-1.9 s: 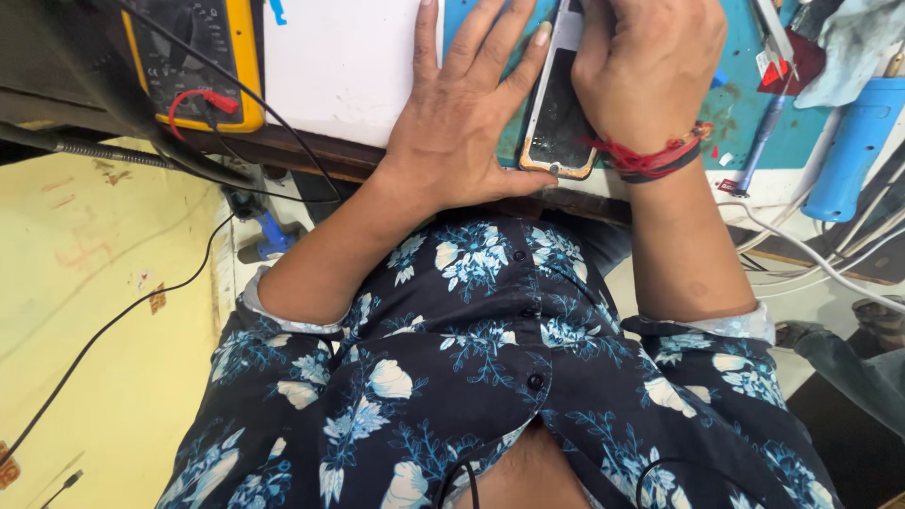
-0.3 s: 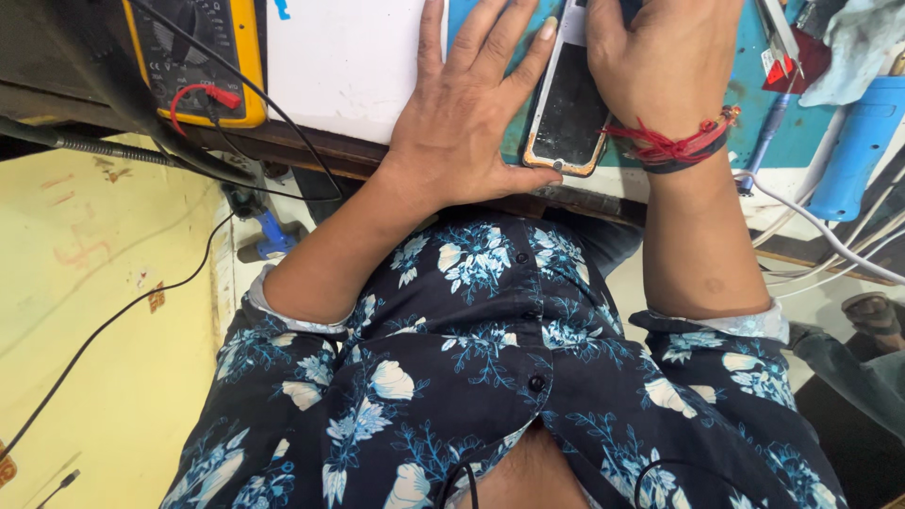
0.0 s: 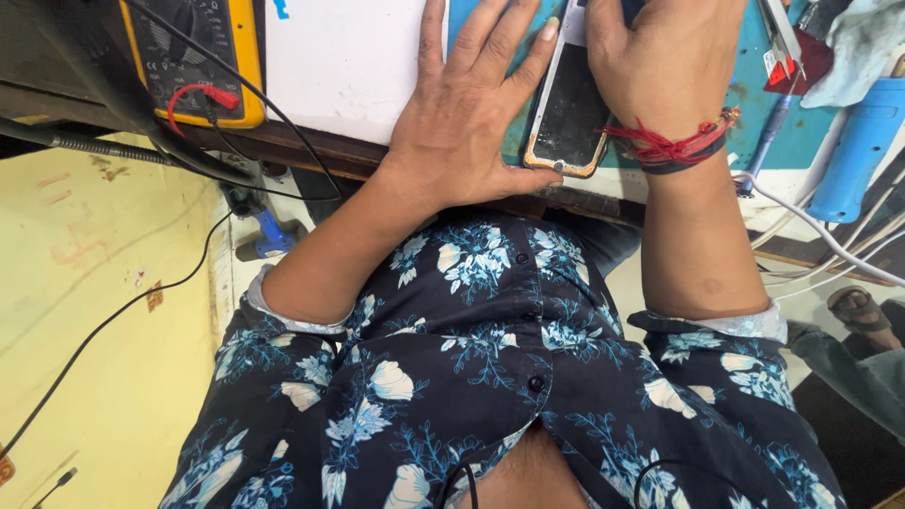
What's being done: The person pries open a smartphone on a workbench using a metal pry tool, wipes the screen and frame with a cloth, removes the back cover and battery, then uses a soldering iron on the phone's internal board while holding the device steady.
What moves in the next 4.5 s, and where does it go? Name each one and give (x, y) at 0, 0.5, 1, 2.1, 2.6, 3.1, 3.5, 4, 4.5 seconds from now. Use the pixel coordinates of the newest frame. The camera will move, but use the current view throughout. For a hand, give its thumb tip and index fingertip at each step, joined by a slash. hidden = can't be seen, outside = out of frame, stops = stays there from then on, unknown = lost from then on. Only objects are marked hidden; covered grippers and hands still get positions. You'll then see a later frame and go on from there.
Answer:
smartphone frame with black panel: (580, 73) (591, 74) (595, 86) (605, 101) (600, 121) (601, 142) (605, 136) (586, 122) (572, 157)
blue utility knife: hidden hidden hidden (682, 140) (674, 177) (655, 215) (656, 207) (635, 171) (605, 218)
left hand: (558, 181)/(545, 30) (565, 172)/(559, 30) (568, 183)/(564, 43) (572, 195)/(572, 62) (577, 208)/(573, 85) (565, 223)/(573, 100) (564, 212)/(581, 101) (546, 202)/(564, 87) (534, 223)/(547, 124)

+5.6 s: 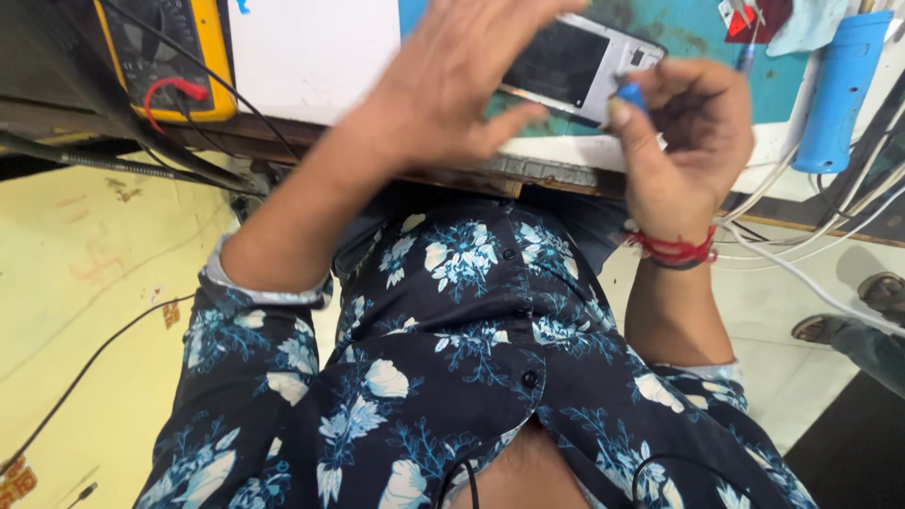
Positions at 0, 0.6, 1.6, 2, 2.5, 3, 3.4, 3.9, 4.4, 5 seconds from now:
smartphone frame with black panel: (580, 68) (581, 51) (601, 45) (606, 46) (607, 43) (607, 38) stops
blue utility knife: (632, 96) (607, 52) (602, 9) (601, 11) (602, 14) (636, 31) (649, 26) (648, 23) (642, 27) (644, 32)
left hand: (544, 122)/(562, 24) (516, 93)/outside (536, 104)/outside (538, 108)/outside (538, 109)/outside (537, 101)/outside (540, 100)/outside (537, 97)/outside (540, 92)/outside (545, 92)/outside
right hand: (612, 111)/(665, 76) (565, 41)/(561, 25) (577, 0)/outside (579, 2)/outside (572, 5)/outside (580, 4)/outside (586, 4)/outside (582, 17)/(565, 1) outside (601, 2)/outside

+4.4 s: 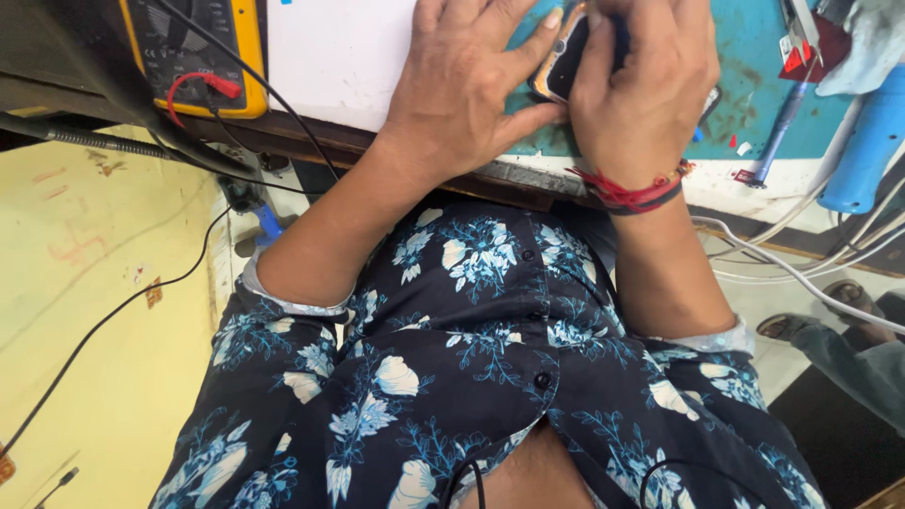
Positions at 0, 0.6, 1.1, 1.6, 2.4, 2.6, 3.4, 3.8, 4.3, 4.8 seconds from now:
smartphone frame with black panel: (622, 71) (623, 74) (627, 76) (629, 72) (629, 58) (641, 60) stops
blue utility knife: (653, 79) (656, 83) (656, 84) (657, 86) (763, 48) (768, 40) (787, 5) (762, 7) stops
metal tweezers: (802, 25) (802, 25) (802, 25) (802, 25) hidden hidden hidden hidden hidden (860, 18)
left hand: (547, 116)/(545, 25) (552, 117)/(549, 19) (554, 117)/(551, 20) (548, 111)/(553, 18) (555, 102)/outside (555, 100)/(548, 4) (547, 38)/(510, 49) (546, 61)/(521, 56) (611, 158)/(627, 117) (624, 146)/(650, 85)
right hand: (614, 29)/(609, 13) (615, 42)/(609, 27) (618, 41)/(612, 26) (612, 32)/(600, 8) (648, 19)/(647, 5) unknown

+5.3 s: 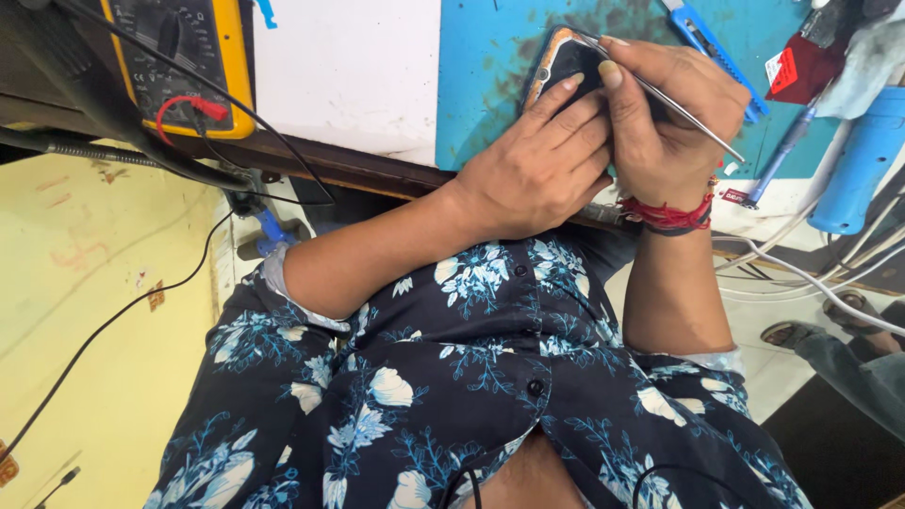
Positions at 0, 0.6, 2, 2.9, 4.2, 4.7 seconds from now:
metal tweezers: (662, 96) (657, 95) (656, 83) (636, 110) (587, 189) (599, 145)
left hand: (599, 177)/(613, 134) (601, 178)/(615, 138) (591, 177)/(606, 143) (591, 185)/(602, 151) (522, 129)/(547, 23) (536, 131)/(541, 34)
right hand: (610, 63)/(616, 45) (600, 62)/(610, 41) (598, 55)/(604, 33) (572, 89)/(577, 73) (539, 152)/(537, 138) (546, 121)/(549, 106)

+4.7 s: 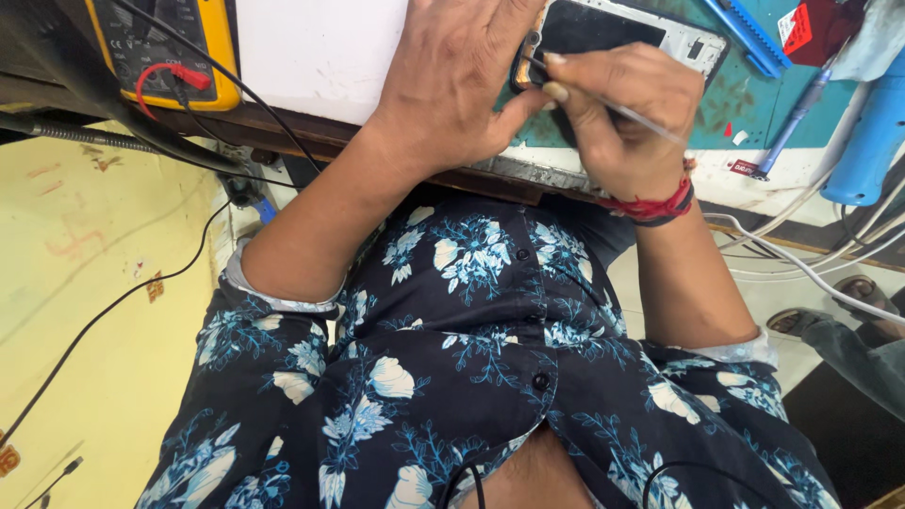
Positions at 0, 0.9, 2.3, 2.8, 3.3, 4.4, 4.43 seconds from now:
metal tweezers: (608, 102) (616, 115) (629, 87) (617, 116) (619, 123) (631, 86) (634, 78)
right hand: (550, 86)/(553, 68) (552, 93)/(554, 74) (563, 89)/(559, 78) (558, 89)/(557, 76) (553, 107)/(553, 94) (563, 91)/(568, 83) (566, 88)/(571, 81)

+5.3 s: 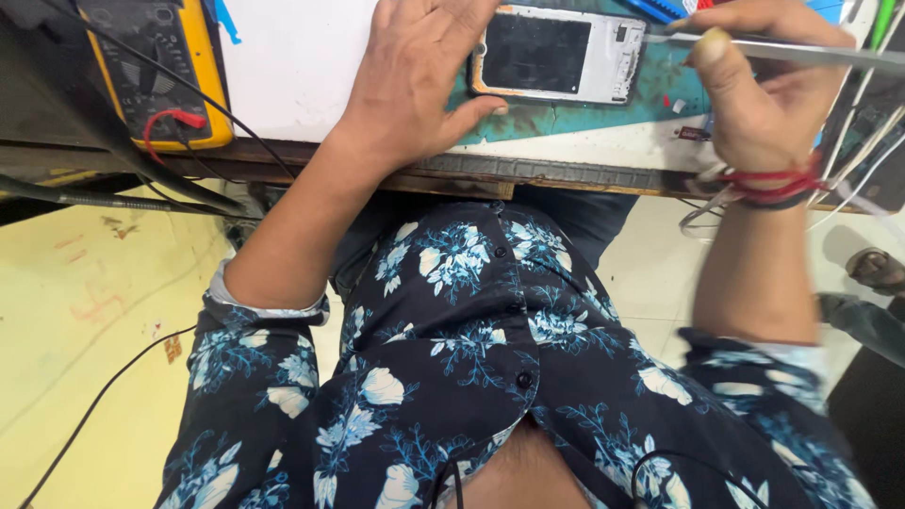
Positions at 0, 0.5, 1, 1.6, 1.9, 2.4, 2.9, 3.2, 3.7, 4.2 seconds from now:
smartphone frame with black panel: (557, 54) hidden hidden (504, 52) (540, 56) (506, 72) (501, 52) (532, 13) outside outside
metal tweezers: (778, 52) (788, 85) (644, 14) stops
pale blue-grey cloth: (777, 4) (777, 4) (777, 4) outside (515, 42) outside outside outside (472, 24) (465, 125)
right hand: (702, 49)/(700, 34) (776, 60)/(741, 48) (747, 3)/outside outside (543, 77)/(569, 54) outside outside (541, 13)/outside (505, 47)/(511, 29) (490, 88)/(474, 70)

